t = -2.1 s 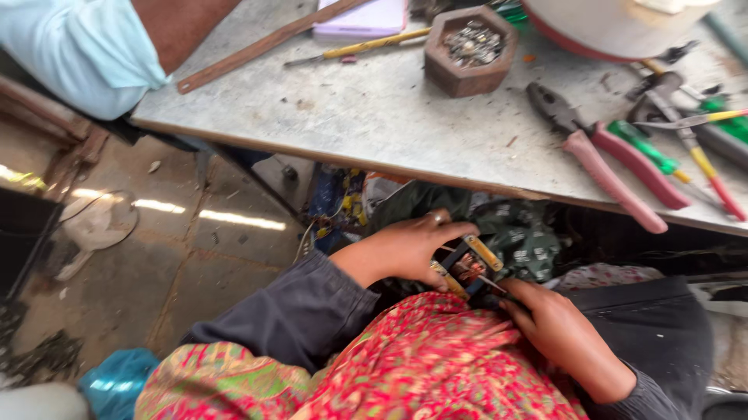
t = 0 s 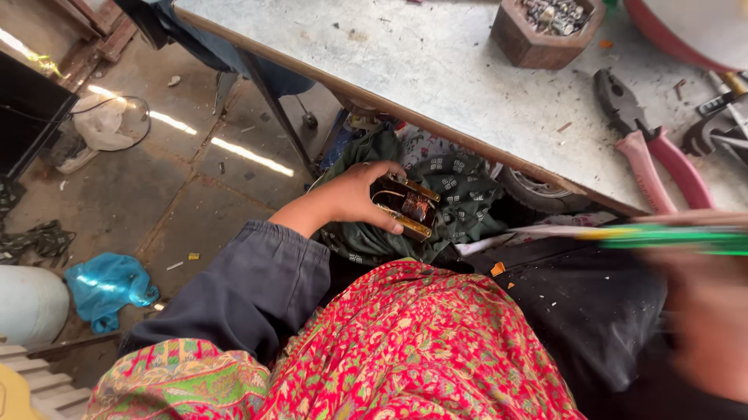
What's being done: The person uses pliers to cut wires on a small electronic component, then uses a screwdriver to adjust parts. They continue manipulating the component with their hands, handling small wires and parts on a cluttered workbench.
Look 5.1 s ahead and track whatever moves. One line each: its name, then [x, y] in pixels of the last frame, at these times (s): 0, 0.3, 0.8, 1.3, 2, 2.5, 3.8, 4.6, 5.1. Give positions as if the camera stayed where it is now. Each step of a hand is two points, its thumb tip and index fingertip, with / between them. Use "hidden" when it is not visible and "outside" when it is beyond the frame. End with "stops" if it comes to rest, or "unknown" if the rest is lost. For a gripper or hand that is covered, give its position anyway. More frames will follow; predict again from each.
small transformer with copper coil: [406, 205] [404, 206] [409, 209] [419, 221] [423, 199] [426, 189] [425, 188] [425, 193] [432, 192]
green screwdriver with yellow band: hidden [500, 223] [466, 232] [445, 234] [440, 230] [416, 228] [457, 247] [602, 142] [602, 142]
left hand: [393, 232]/[402, 179] [391, 232]/[402, 176] [390, 237]/[408, 176] [407, 253]/[424, 186] [425, 228]/[413, 166] [416, 210]/[414, 161] [433, 222]/[405, 140] [426, 225]/[421, 162] [433, 221]/[425, 163]

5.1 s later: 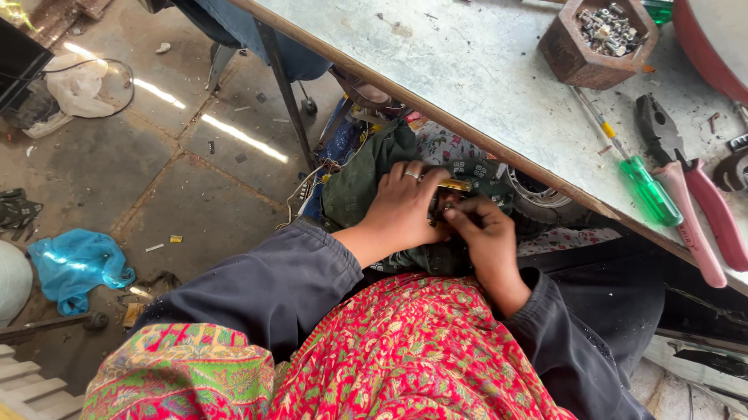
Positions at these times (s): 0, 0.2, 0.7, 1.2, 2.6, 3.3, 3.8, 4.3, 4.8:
small transformer with copper coil: [448, 203] [457, 212] [458, 215] [459, 220] [599, 323] stops
copper wire bundle with black tape: hidden hidden hidden [463, 238] [557, 280] [537, 271] [543, 271] [538, 286] [552, 279]
left hand: [444, 233]/[444, 172] [440, 235]/[457, 176] [441, 236]/[456, 182] [432, 244]/[456, 183] [551, 292]/[559, 275] [535, 282]/[533, 283] [540, 303]/[542, 264] [535, 295]/[546, 284] [542, 285]/[553, 268]
right hand: [453, 212]/[456, 210] [495, 196]/[487, 200] [464, 224]/[454, 236] [464, 255]/[463, 262] [556, 341]/[567, 317] [586, 320]/[589, 289] [587, 316]/[595, 284] [547, 315]/[546, 297] [556, 308]/[529, 295]

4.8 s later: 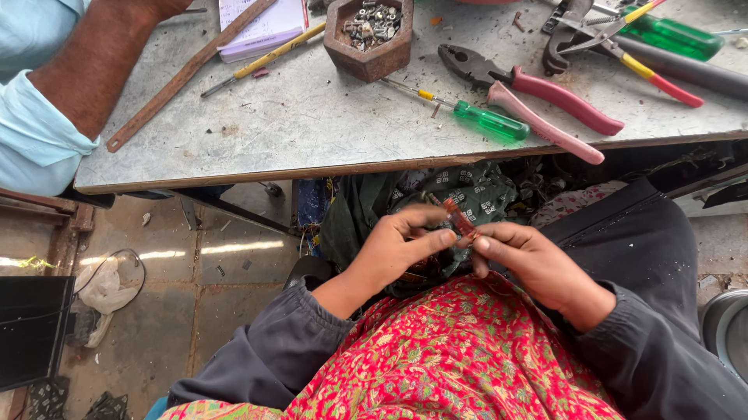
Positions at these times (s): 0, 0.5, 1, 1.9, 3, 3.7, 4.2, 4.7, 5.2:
copper wire bundle with black tape: [460, 224] [449, 231] [446, 228] [451, 236] [469, 224] [470, 234] [465, 263] stops
left hand: [446, 236]/[453, 216] [440, 226]/[448, 222] [439, 222]/[448, 226] [449, 235]/[463, 238] [422, 229]/[388, 182] [396, 204]/[393, 179] [397, 204]/[405, 191] [440, 261]/[458, 257] [449, 249]/[456, 242]
right hand: [480, 244]/[460, 245] [473, 260]/[458, 252] [480, 252]/[477, 238] [489, 260]/[486, 249] [542, 241]/[524, 222] [529, 245]/[504, 226] [521, 264]/[496, 248] [499, 278]/[480, 261] [522, 255]/[506, 240]

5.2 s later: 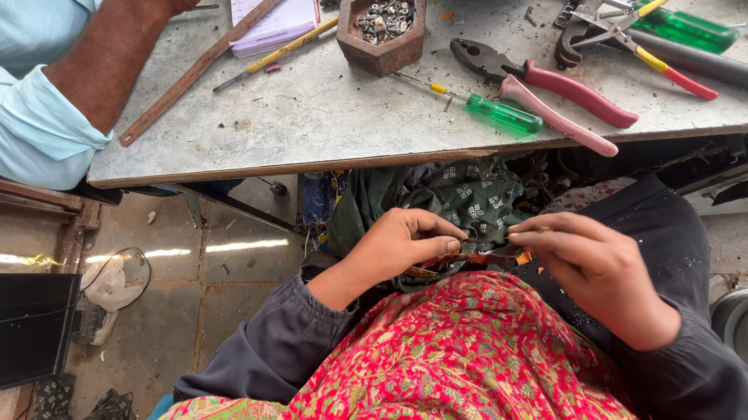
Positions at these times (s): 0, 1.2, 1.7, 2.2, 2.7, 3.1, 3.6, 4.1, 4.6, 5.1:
copper wire bundle with black tape: [477, 258] [460, 212] [471, 244] [435, 181] [381, 4] [369, 26] [355, 31] [436, 85] [455, 202] [449, 220]
hammer with dark handle: [664, 52] [664, 52] [664, 52] [664, 52] [686, 39] outside outside outside stops
red and yellow wire cutter: [628, 35] [628, 35] [628, 35] [628, 35] [628, 35] outside outside [571, 2] stops
left hand: [455, 245]/[463, 239] [449, 233]/[459, 231] [466, 260]/[476, 258] [409, 195]/[417, 185] [372, 14]/outside [370, 29]/[368, 25] [367, 29]/[367, 23] [412, 95]/[410, 89] [434, 207]/[435, 196] [425, 218]/[428, 216]
right hand: [530, 251]/[514, 235] [578, 217]/[556, 183] [500, 278]/[477, 245] [638, 152]/[644, 111] [690, 64]/[701, 12] [722, 1]/outside outside [570, 63]/[563, 14] [473, 209]/[470, 219] [476, 244]/[470, 211]

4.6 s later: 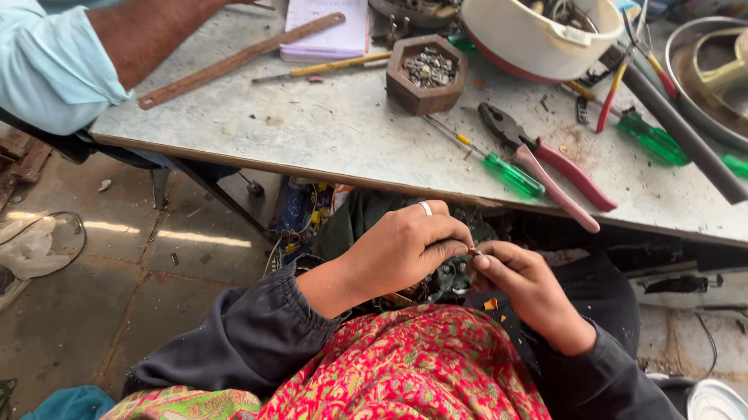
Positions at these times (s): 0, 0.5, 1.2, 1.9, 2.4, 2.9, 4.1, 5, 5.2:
copper wire bundle with black tape: [473, 251] [459, 266] [463, 284] [466, 286] [473, 291] [468, 277] [476, 291] [473, 279] [463, 278]
left hand: [464, 253]/[466, 243] [435, 258]/[437, 256] [450, 281]/[456, 279] [453, 285]/[465, 272] [459, 286]/[462, 287] [448, 270]/[455, 285] [458, 285]/[470, 277] [447, 271]/[447, 271] [447, 273]/[444, 273]
right hand: [481, 260]/[476, 268] [481, 294]/[485, 262] [490, 305]/[481, 278] [486, 297]/[469, 277] [481, 303]/[489, 302] [493, 291]/[495, 273] [491, 296]/[481, 298] [503, 264]/[500, 251] [492, 283]/[492, 254]

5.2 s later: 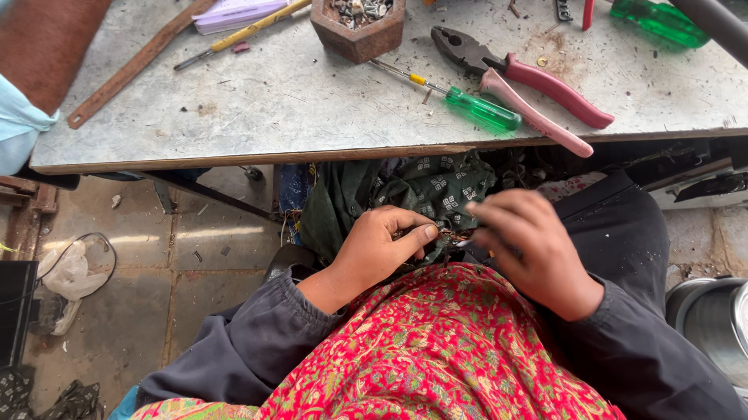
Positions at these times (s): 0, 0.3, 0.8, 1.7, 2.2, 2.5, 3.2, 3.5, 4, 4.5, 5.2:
copper wire bundle with black tape: [452, 234] [453, 242] [450, 247] [456, 255] [445, 211] [447, 219] [441, 209] [457, 246] [466, 253] [454, 252] [453, 247]
left hand: [433, 233]/[433, 233] [439, 244]/[446, 233] [433, 247]/[439, 239] [433, 244]/[449, 240] [442, 234]/[446, 221] [431, 229]/[438, 219] [439, 229]/[453, 235] [447, 253]/[446, 242] [443, 254]/[453, 261] [444, 264]/[444, 253] [443, 249]/[445, 252]
right hand: [481, 236]/[473, 206] [467, 245]/[466, 229] [467, 252]/[453, 246] [475, 255]/[462, 260] [486, 236]/[484, 223] [474, 244]/[460, 245] [477, 252]/[471, 227] [473, 256]/[467, 224] [479, 256]/[487, 272] [472, 261]/[464, 238] [470, 264]/[469, 233]

